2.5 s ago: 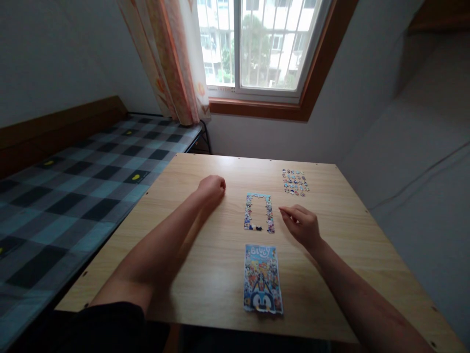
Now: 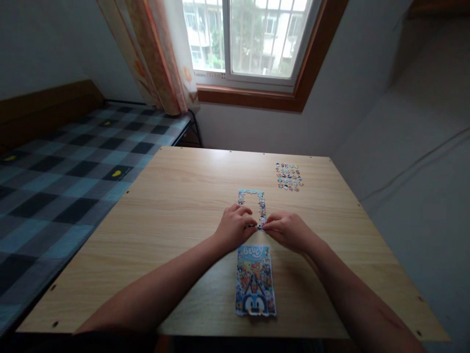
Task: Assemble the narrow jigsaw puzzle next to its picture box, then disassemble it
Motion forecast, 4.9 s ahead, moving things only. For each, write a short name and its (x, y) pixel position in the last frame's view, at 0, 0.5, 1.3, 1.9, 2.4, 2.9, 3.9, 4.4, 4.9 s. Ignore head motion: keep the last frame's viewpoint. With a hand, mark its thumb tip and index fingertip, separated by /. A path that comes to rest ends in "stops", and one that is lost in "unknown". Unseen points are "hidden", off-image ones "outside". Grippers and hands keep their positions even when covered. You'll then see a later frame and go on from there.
light blue puzzle piece: (281, 186) (281, 186) (281, 186) (281, 186) (281, 186) (281, 186) (281, 186) (278, 181) (277, 175)
left hand: (257, 229)/(256, 227) (258, 229)/(257, 228) (257, 226)/(256, 227) (222, 189)/(223, 191) (212, 185)/(214, 199) (218, 194)/(219, 206) (217, 191)/(217, 205) (218, 190)/(217, 205) (220, 191)/(221, 206)
right hand: (266, 231)/(262, 232) (265, 229)/(262, 231) (263, 228)/(259, 230) (264, 226)/(260, 226) (312, 181)/(308, 179) (299, 164)/(295, 159) (283, 176)/(281, 175) (279, 181)/(280, 182) (277, 177)/(280, 178)

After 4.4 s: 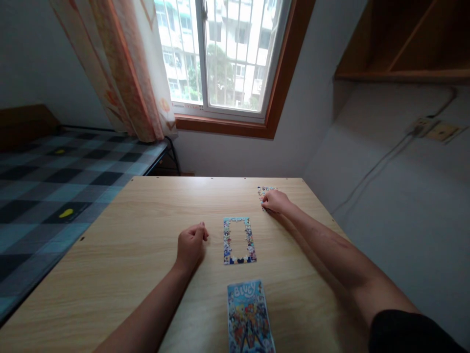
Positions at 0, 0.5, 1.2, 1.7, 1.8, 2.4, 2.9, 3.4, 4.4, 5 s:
light blue puzzle piece: (263, 206) (263, 201) (241, 252) stops
left hand: (204, 223)/(204, 241) (206, 225)/(207, 241) (238, 261)/(239, 228) (239, 261)/(239, 229) (239, 261)/(239, 229) (235, 248)/(234, 226) (234, 248)/(233, 228) (227, 235)/(228, 223) (206, 220)/(208, 219) (208, 221)/(209, 222)
right hand: (264, 206)/(265, 206) (263, 203)/(265, 203) (244, 255)/(242, 255) (245, 253)/(240, 251) (244, 254)/(241, 254) (263, 247)/(259, 243) (260, 247)/(254, 238) (274, 225)/(269, 220) (269, 197)/(268, 197) (261, 190)/(261, 188)

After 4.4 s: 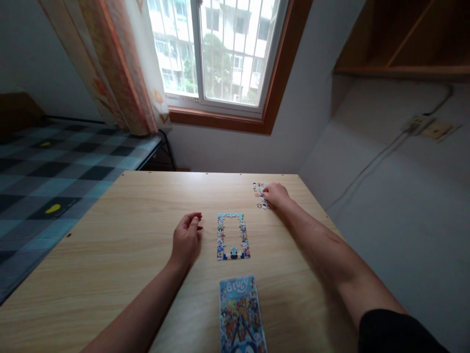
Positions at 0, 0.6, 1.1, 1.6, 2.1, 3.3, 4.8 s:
cream multicolored puzzle piece: (255, 184) (255, 185) (253, 180) (242, 243) (240, 251) stops
left hand: (199, 216)/(201, 216) (201, 218)/(202, 218) (204, 221)/(203, 219) (230, 247)/(231, 243) (234, 255)/(235, 253) (232, 252)/(234, 250) (199, 220)/(205, 230)
right hand: (264, 193)/(263, 194) (256, 187)/(256, 184) (255, 182)/(256, 181) (241, 248)/(244, 246) (241, 251)/(242, 251) (258, 237)/(254, 239) (271, 188)/(270, 186)

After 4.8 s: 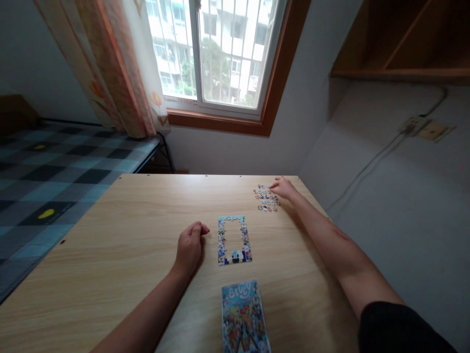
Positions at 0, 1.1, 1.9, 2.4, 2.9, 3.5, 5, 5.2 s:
pale blue patterned puzzle piece: hidden (270, 186) (270, 186) (270, 186) (264, 190) (255, 196) hidden hidden
left hand: (200, 223)/(205, 234) (199, 224)/(204, 234) (200, 224)/(205, 234) (201, 224)/(205, 235) (201, 224)/(206, 236) (206, 225)/(210, 235) (235, 226)/(239, 223) (235, 226)/(239, 222)
right hand: (272, 189)/(270, 188) (285, 183)/(285, 178) (275, 186)/(273, 183) (269, 189)/(267, 185) unknown

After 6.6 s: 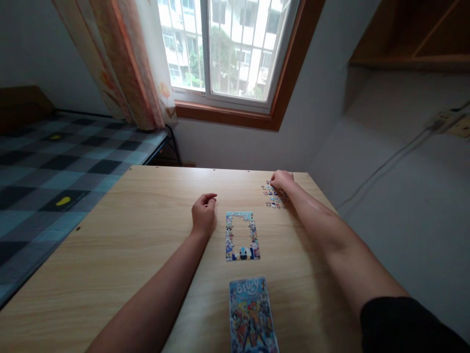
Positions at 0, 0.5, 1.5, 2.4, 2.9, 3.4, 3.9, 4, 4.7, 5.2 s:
blue and white puzzle piece: (272, 184) (261, 210) (244, 241) (242, 247) stops
dark multicolored puzzle piece: (274, 205) (274, 205) (274, 205) (274, 205) (274, 205) (274, 205) (274, 205) (274, 205) (272, 222) (237, 251)
left hand: (213, 200)/(216, 197) (225, 206)/(231, 204) (240, 247)/(238, 249) (242, 262)/(242, 262) (241, 259)/(241, 260) (239, 257)/(241, 259) (231, 246)/(230, 247) (226, 241)/(224, 245) (219, 235)/(217, 240) (230, 251)/(230, 243)
right hand: (271, 186)/(271, 184) (260, 210)/(260, 204) (245, 242)/(243, 242) (245, 246)/(240, 247) (243, 244)/(240, 246) (243, 240)/(242, 243) (275, 208)/(273, 205) (274, 210)/(272, 209) (275, 223)/(273, 223) (242, 250)/(238, 251)

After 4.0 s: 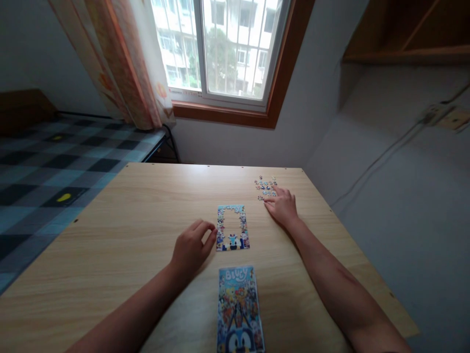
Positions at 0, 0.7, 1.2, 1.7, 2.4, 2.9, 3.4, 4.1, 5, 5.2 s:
dark multicolored puzzle piece: (265, 199) (264, 214) (227, 240) stops
left hand: (216, 231)/(215, 234) (209, 225)/(208, 231) (221, 241)/(221, 234) (222, 247)/(222, 241) (222, 245)/(222, 240) (217, 235)/(220, 233) (219, 234)/(214, 215) (205, 209)/(206, 212) (200, 209)/(199, 217) (195, 205)/(194, 222)
right hand: (266, 203)/(265, 203) (267, 216)/(266, 216) (232, 240)/(229, 241) (229, 241)/(227, 245) (246, 223)/(239, 223) (281, 232)/(270, 229) (286, 197)/(280, 195) (290, 186)/(286, 183) (290, 186)/(289, 183) (293, 182)/(291, 184)

